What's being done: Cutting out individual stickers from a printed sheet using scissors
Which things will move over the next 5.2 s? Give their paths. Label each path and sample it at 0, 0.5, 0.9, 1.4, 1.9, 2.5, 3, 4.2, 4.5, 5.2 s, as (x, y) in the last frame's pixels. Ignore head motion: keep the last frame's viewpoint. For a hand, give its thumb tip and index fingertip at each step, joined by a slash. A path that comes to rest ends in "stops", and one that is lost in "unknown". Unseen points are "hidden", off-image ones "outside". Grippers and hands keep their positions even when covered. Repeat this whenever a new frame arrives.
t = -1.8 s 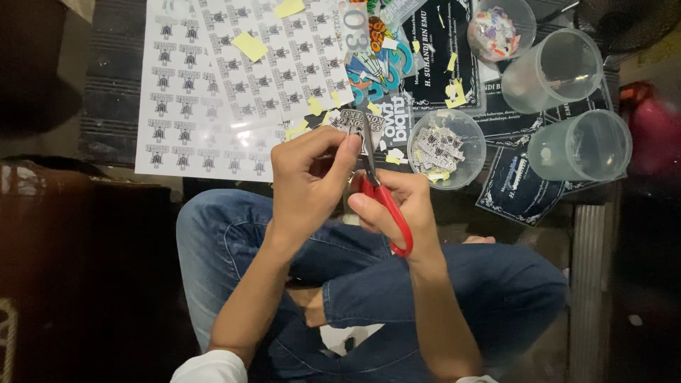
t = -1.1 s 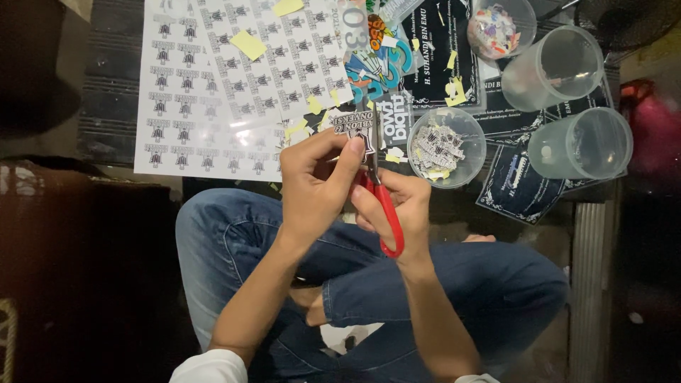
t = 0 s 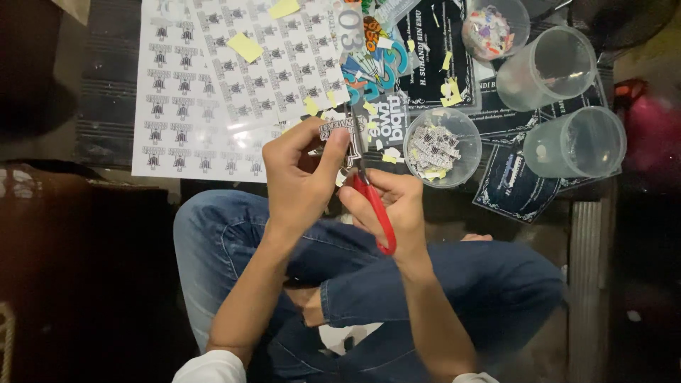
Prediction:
black-and-white logo sticker: (340, 138) (344, 142) (347, 142) (344, 142) (356, 146) (348, 155) (365, 154) (357, 152) (346, 155) (362, 156)
left hand: (334, 131)/(338, 149) (342, 135)/(346, 153) (343, 135)/(347, 156) (342, 134)/(345, 156) (349, 136)/(354, 148) (343, 135)/(347, 149) (356, 143)/(355, 166) (344, 129)/(351, 147) (341, 130)/(344, 143) (352, 134)/(359, 147)

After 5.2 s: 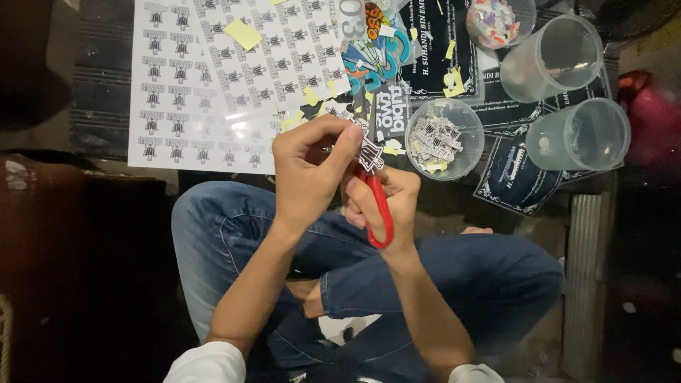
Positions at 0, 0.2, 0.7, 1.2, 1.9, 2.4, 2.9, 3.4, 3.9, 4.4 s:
red-handled scissors: (372, 176) (373, 174) (368, 173) (368, 175) (369, 177) (369, 182) (369, 176) (369, 178) (371, 167) (436, 112)
black-and-white logo sticker: (365, 149) (360, 148) (345, 156) (350, 157) (342, 167) (335, 169) (349, 160) (340, 168) (353, 149) (392, 102)
left hand: (354, 126)/(361, 140) (353, 124)/(358, 137) (345, 132)/(347, 145) (346, 132)/(348, 142) (343, 141)/(347, 153) (338, 147)/(338, 158) (352, 133)/(351, 145) (344, 142)/(344, 155) (347, 122)/(354, 129) (345, 100)/(347, 114)
right hand: (348, 177)/(354, 197) (346, 178)/(356, 197) (353, 188)/(360, 195) (345, 183)/(355, 201) (354, 193)/(349, 183) (360, 199)/(354, 189) (343, 185)/(356, 202) (354, 191)/(352, 189) (343, 169)/(354, 188) (399, 105)/(415, 97)

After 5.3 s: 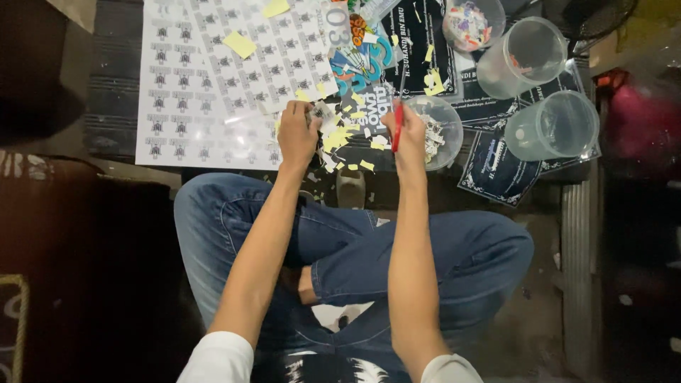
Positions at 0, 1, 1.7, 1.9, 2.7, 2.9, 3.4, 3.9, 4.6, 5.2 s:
red-handled scissors: (399, 113) (368, 98) (385, 97) (427, 94) (450, 106) (432, 107) (434, 110) (438, 120) (428, 132) (392, 160)
square black-and-white logo sticker: hidden hidden (363, 100) (391, 95) (394, 114) (388, 111) (390, 107) (386, 141) (379, 150) (347, 121)
left hand: (320, 120)/(311, 111) (324, 108)/(327, 110) (353, 94)/(359, 101) (389, 85)/(388, 94) (390, 129)/(384, 143) (380, 120)/(381, 131) (381, 122)/(382, 132) (395, 157)/(387, 166) (389, 157)/(382, 163) (352, 121)/(354, 129)
right hand: (377, 115)/(390, 100) (355, 107)/(361, 104) (367, 104)/(382, 84) (406, 97)/(424, 81) (413, 118)/(436, 95) (396, 125)/(417, 97) (399, 119)/(419, 97) (402, 125)/(425, 104) (396, 135)/(413, 110) (370, 171)/(366, 132)

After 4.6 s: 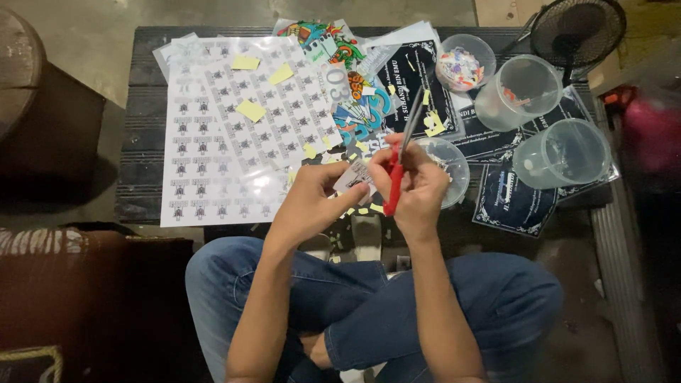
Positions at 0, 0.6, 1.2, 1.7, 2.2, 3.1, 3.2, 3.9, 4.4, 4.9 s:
red-handled scissors: (399, 160) (367, 189) (357, 193) (355, 193) (350, 189) (363, 197) (363, 198) (356, 196) (362, 197) (362, 198)
square black-and-white logo sticker: (355, 180) (320, 158) (326, 167) (324, 167) (315, 165) (336, 171) (338, 172) (323, 176) (334, 175) (338, 174)
left hand: (364, 186)/(359, 192) (324, 158)/(327, 164) (326, 161)/(325, 185) (324, 160)/(323, 189) (327, 155)/(324, 189) (345, 162)/(343, 182) (347, 162)/(344, 182) (333, 166)/(326, 191) (342, 165)/(340, 189) (346, 163)/(345, 185)
right hand: (371, 164)/(383, 141) (347, 201)/(341, 166) (340, 209)/(347, 209) (339, 206)/(347, 211) (336, 205)/(337, 203) (336, 206)/(342, 223) (340, 208)/(347, 221) (343, 209)/(352, 216) (337, 206)/(340, 218) (346, 200)/(351, 219)

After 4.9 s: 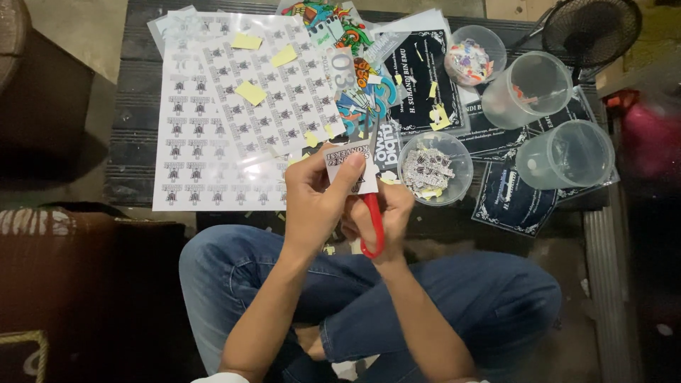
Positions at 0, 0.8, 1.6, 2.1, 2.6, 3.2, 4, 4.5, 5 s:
red-handled scissors: (371, 195) (359, 188) (355, 189) stops
square black-and-white logo sticker: (350, 169) (325, 157) (309, 149) (308, 141) (316, 137) (320, 136) (313, 137) (323, 140) (316, 141)
left hand: (359, 158)/(357, 181) (337, 148)/(336, 168) (329, 142)/(330, 165) (320, 137)/(328, 165) (329, 141)/(335, 166) (330, 142)/(332, 170) (326, 142)/(321, 174) (336, 145)/(334, 178) (326, 146)/(322, 174)
right hand: (354, 196)/(358, 215) (340, 198)/(349, 215) (344, 200)/(343, 203) (342, 201)/(342, 204) (342, 199)/(343, 207) (341, 199)/(344, 211) (340, 206)/(344, 214) (343, 199)/(347, 213) (337, 203)/(343, 215)

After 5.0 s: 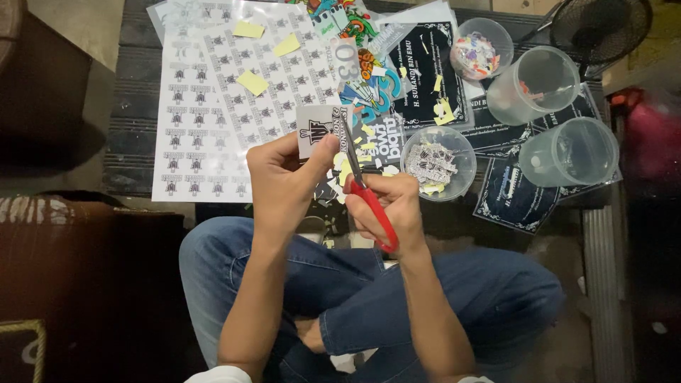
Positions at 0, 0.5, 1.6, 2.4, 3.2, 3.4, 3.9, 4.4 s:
square black-and-white logo sticker: (322, 132) (329, 131) (327, 133) (339, 134) (342, 137) (336, 136) (333, 149) (328, 153)
left hand: (333, 138)/(328, 166) (343, 137)/(340, 166) (340, 140)/(332, 167) (352, 143)/(345, 170) (355, 143)/(350, 169) (346, 145)/(339, 172) (347, 141)/(348, 165) (344, 139)/(342, 165)
right hand: (342, 196)/(348, 208) (340, 188)/(346, 205) (344, 189)/(358, 207) (347, 184)/(356, 202) (347, 183)/(356, 201) (349, 184)/(355, 197) (345, 191)/(347, 201) (344, 194)/(348, 202)

